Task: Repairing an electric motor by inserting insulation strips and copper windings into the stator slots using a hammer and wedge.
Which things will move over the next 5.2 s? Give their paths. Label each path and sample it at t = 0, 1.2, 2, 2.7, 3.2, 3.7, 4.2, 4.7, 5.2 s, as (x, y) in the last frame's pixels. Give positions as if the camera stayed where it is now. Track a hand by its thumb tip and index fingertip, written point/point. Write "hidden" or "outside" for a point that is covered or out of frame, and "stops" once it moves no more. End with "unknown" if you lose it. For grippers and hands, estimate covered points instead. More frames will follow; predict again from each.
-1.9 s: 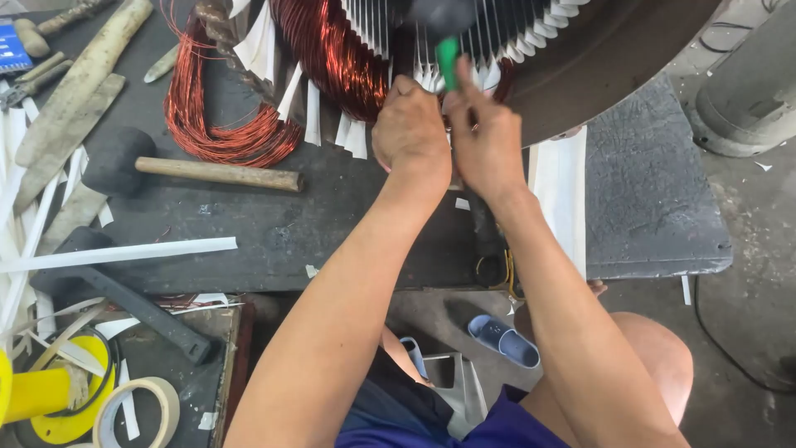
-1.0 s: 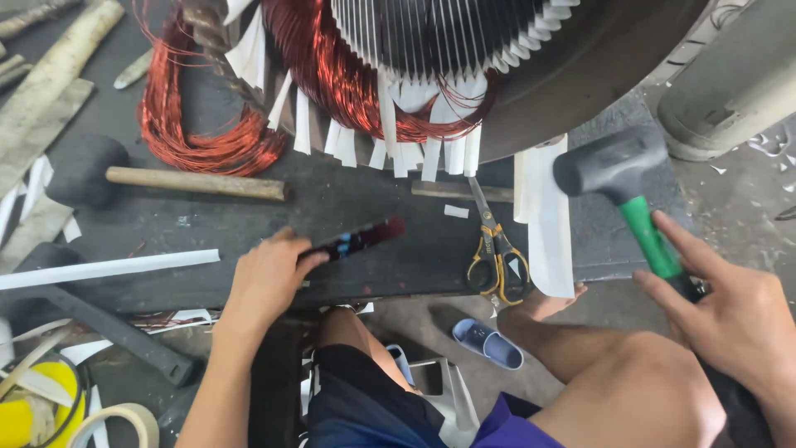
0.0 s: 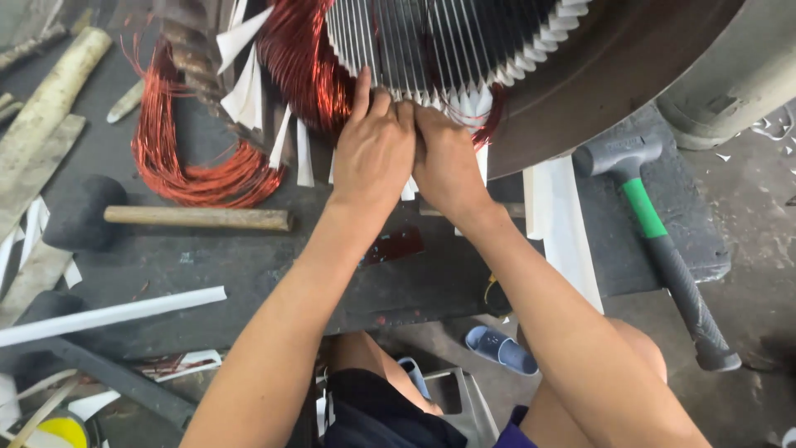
short white insulation strip: hidden hidden (346, 229) (374, 214) stops
left hand: (402, 122)/(398, 122) (389, 177)/(398, 116) (322, 294)/(347, 234) (392, 143)/(393, 130) (379, 136)/(389, 118) (389, 147)/(392, 122) (395, 151)/(389, 137) (395, 142)/(395, 120) (390, 143)/(399, 120)
right hand: (417, 133)/(410, 136) (416, 141)/(409, 147) (406, 136)/(399, 125) (436, 135)/(440, 158) (413, 77)/(417, 98) (406, 134)/(397, 124) (411, 145)/(392, 128) (415, 143)/(409, 147) (413, 146)/(407, 149)

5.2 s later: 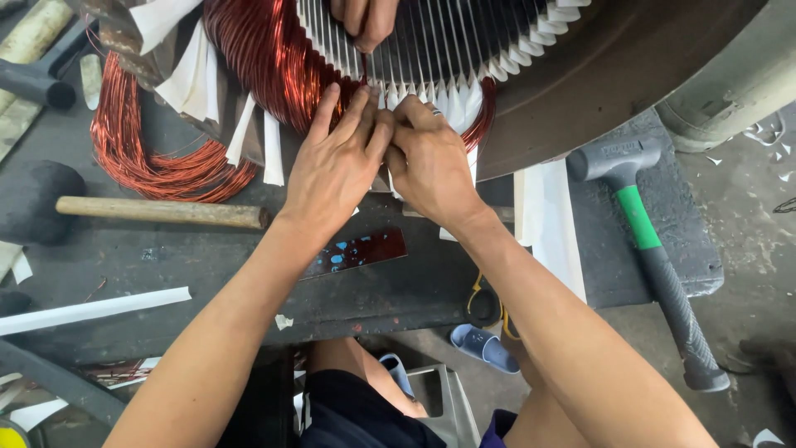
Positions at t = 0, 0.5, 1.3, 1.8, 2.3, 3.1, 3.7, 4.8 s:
flat wooden wedge stick: (450, 212) (450, 212) (450, 212) (450, 212) (450, 212) (461, 213) (487, 166) (433, 94)
left hand: (370, 139)/(380, 114) (372, 132)/(377, 112) (373, 135)/(377, 100) (373, 120)/(370, 121) (377, 121)/(373, 117) (373, 119)/(377, 130) (374, 122)/(374, 122) (372, 122)/(376, 129)
right hand: (396, 143)/(390, 145) (405, 145)/(389, 147) (390, 140)/(404, 152) (404, 145)/(404, 156) (402, 154)/(413, 152) (452, 230)/(439, 210) (496, 173)/(483, 150) (436, 78)/(414, 73)

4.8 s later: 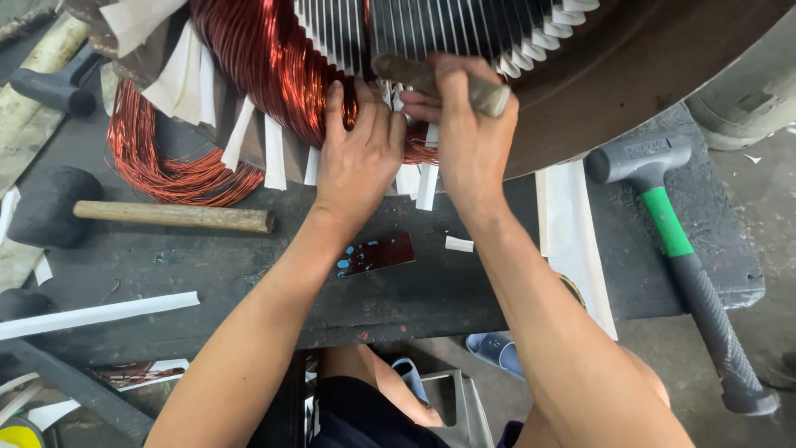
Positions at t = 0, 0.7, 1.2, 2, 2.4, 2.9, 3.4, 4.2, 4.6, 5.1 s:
flat wooden wedge stick: (442, 83) (446, 22) (446, 54) (443, 49) (438, 22) (397, 34) (462, 83) (586, 175) (564, 176) (549, 180)
left hand: (382, 118)/(386, 125) (386, 109)/(391, 123) (379, 114)/(390, 127) (387, 110)/(395, 119) (386, 106)/(396, 119) (387, 109)/(394, 119) (396, 108)/(400, 119) (390, 116)/(389, 118) stops
right hand: (446, 68)/(423, 64) outside/(461, 6) (445, 36)/(448, 40) (447, 29)/(454, 37) (445, 1)/(449, 19) (399, 14)/(409, 30) outside (519, 184)/(538, 171) (504, 195)/(525, 184) (501, 199)/(520, 187)

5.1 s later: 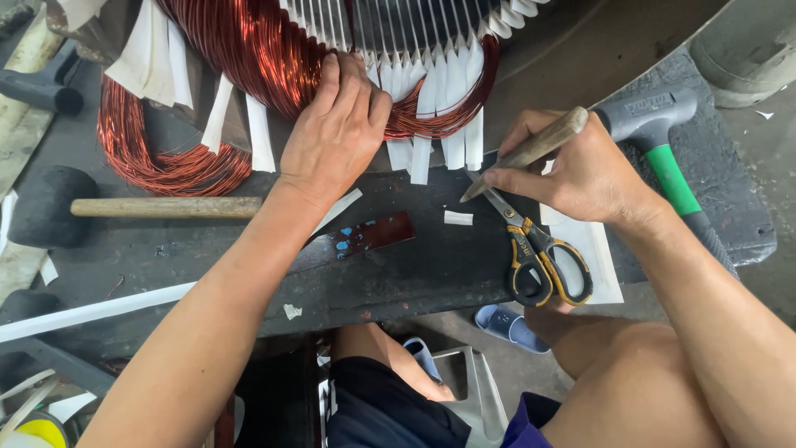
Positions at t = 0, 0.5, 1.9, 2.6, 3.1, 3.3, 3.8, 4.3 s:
flat wooden wedge stick: (526, 153) (525, 156) (513, 164) (515, 165) stops
right hand: (484, 177)/(504, 162) (489, 178)/(508, 166) (478, 185)/(500, 176) stops

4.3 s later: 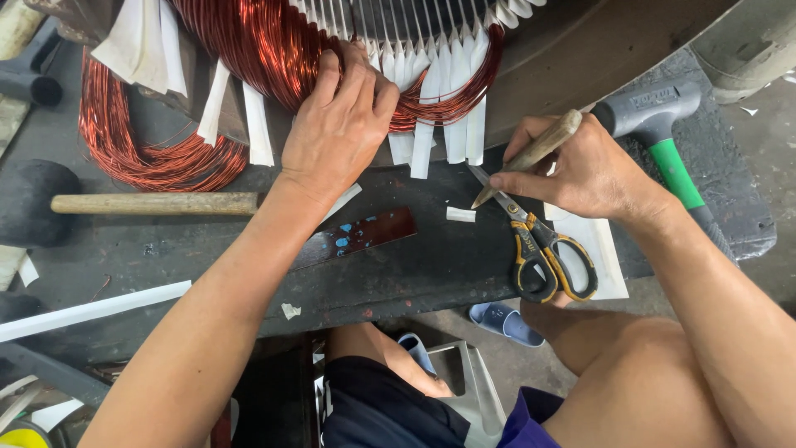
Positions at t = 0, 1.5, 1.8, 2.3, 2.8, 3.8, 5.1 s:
flat wooden wedge stick: (529, 158) (525, 157) (525, 158) (526, 157) (546, 139) (487, 205) (487, 205)
left hand: (362, 85)/(367, 90) (363, 87)/(366, 93) (362, 89)/(366, 93) (362, 88)/(367, 93) (364, 84)/(366, 92) (364, 87)/(366, 80) (377, 93)/(373, 93)
right hand: (493, 181)/(512, 171) (490, 180)/(510, 170) (490, 181)/(511, 170) (490, 180)/(510, 168) (513, 137)/(536, 174) (403, 89)/(360, 61) (391, 74)/(349, 53)

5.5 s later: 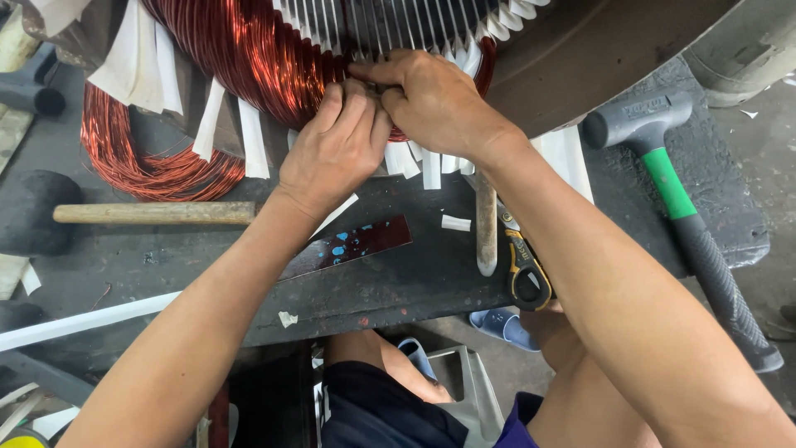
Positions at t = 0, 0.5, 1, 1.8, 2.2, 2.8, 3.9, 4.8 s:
short white insulation strip: (332, 217) (332, 217) (332, 217) (332, 217) (315, 227) (407, 139) (444, 85) (363, 77)
left hand: (383, 109)/(372, 106) (386, 113)/(372, 114) (354, 97)/(358, 99) (355, 106)/(359, 87) (360, 105)/(351, 89) (352, 106)/(355, 99) (351, 107)/(353, 95) (351, 113)/(361, 107)
right hand: (393, 93)/(350, 69) (387, 94)/(357, 116) (385, 92)/(361, 121) (406, 187)/(385, 181) (362, 217)/(339, 213) (441, 137)/(447, 119) (500, 36)/(507, 28) (357, 60)/(356, 63)

